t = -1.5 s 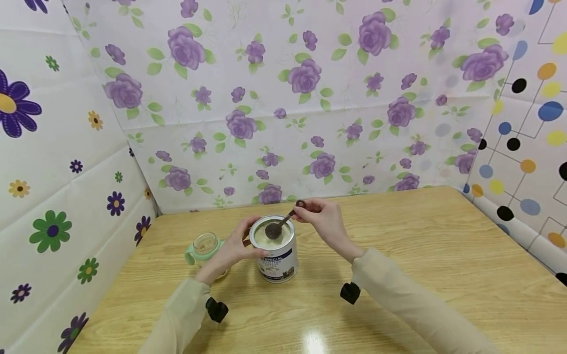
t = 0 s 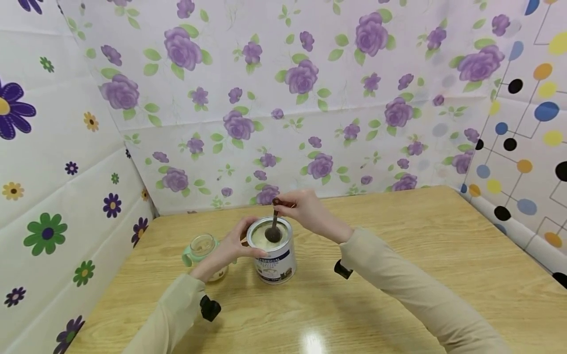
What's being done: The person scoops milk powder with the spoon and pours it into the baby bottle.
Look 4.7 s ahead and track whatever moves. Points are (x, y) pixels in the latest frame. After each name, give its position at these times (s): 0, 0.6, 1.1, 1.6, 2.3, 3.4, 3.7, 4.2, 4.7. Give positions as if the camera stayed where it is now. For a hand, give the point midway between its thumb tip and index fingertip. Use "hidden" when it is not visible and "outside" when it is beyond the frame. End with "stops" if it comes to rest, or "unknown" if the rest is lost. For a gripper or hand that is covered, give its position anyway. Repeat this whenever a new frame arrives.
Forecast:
brown spoon: (275, 221) (269, 228) (267, 232) (268, 233) (271, 234) (278, 232) (280, 226) (280, 219) (282, 218)
right hand: (271, 208) (265, 216) (264, 220) (265, 220) (269, 220) (281, 214) (286, 209) (290, 201) (292, 200)

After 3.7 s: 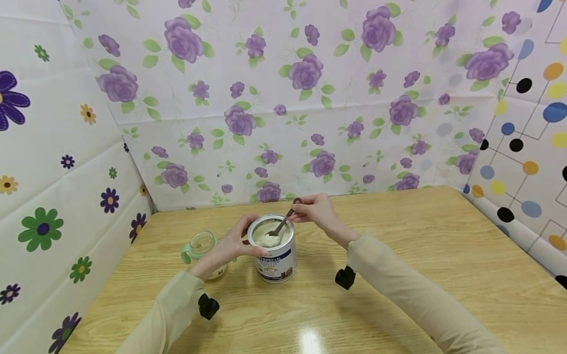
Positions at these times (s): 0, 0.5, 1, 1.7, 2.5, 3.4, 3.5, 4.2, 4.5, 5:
brown spoon: (282, 224) (282, 217) (284, 216) (286, 215) (285, 207) (255, 203) (252, 204) (232, 211) (228, 213) (221, 215)
left hand: (261, 231) (262, 231) (261, 231) (260, 231) (229, 215) (199, 229) (199, 232) (202, 242) stops
right hand: (288, 207) (292, 199) (294, 198) (297, 196) (297, 191) (270, 187) (267, 187) (246, 193) (243, 195) (234, 197)

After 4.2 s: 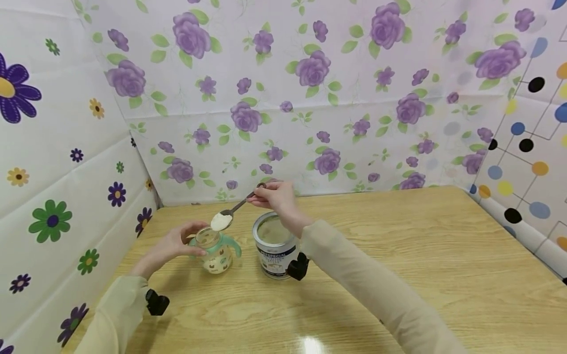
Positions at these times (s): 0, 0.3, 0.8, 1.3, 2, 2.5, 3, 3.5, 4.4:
brown spoon: (237, 206) (234, 209) (226, 210) (222, 214) (217, 219) (216, 223) stops
right hand: (252, 189) (248, 191) (239, 193) (233, 197) (223, 203) (221, 207) (218, 211) stops

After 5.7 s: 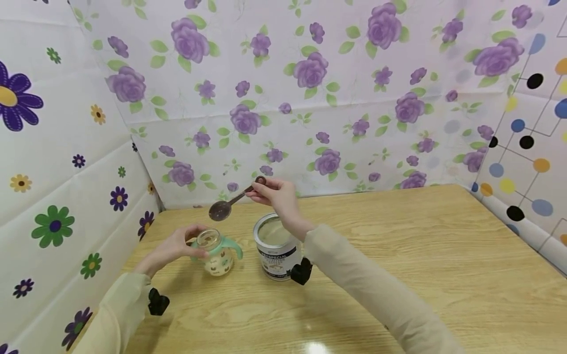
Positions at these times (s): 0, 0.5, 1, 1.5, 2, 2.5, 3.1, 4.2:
brown spoon: (237, 199) (253, 193) (272, 190) (288, 194) (291, 201) (292, 209) (289, 215) (276, 222)
left hand: (211, 240) (209, 234) (220, 217) (254, 215) (264, 220) (267, 227) stops
right hand: (250, 183) (268, 178) (286, 175) (300, 179) (302, 185) (299, 195) (293, 204) (279, 211)

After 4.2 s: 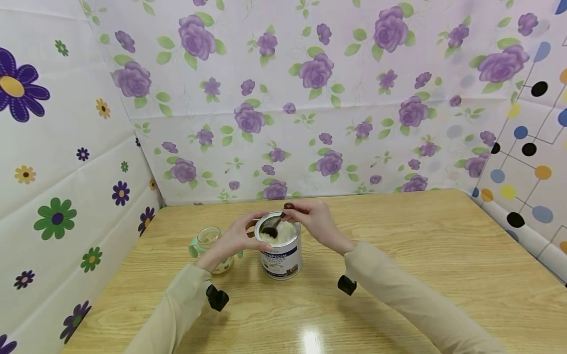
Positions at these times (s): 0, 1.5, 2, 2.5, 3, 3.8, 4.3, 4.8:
brown spoon: (277, 221) (284, 229) (287, 220) (293, 217) (292, 217) (293, 215) (292, 213) (291, 207)
left hand: (267, 226) (268, 227) (267, 227) (267, 227) (267, 227) (267, 226) (263, 222) (249, 215)
right hand: (281, 210) (289, 211) (297, 203) (303, 202) (303, 201) (305, 199) (305, 197) (303, 193)

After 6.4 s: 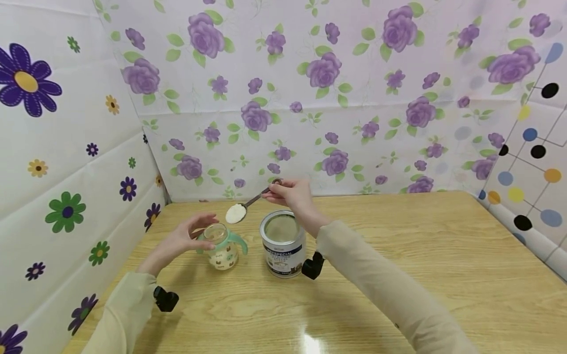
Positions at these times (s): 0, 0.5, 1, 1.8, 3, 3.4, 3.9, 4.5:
brown spoon: (252, 201) (242, 204) (235, 209) (226, 215) (225, 222) stops
right hand: (266, 186) (255, 189) (246, 192) (234, 198) (231, 209) (230, 214) stops

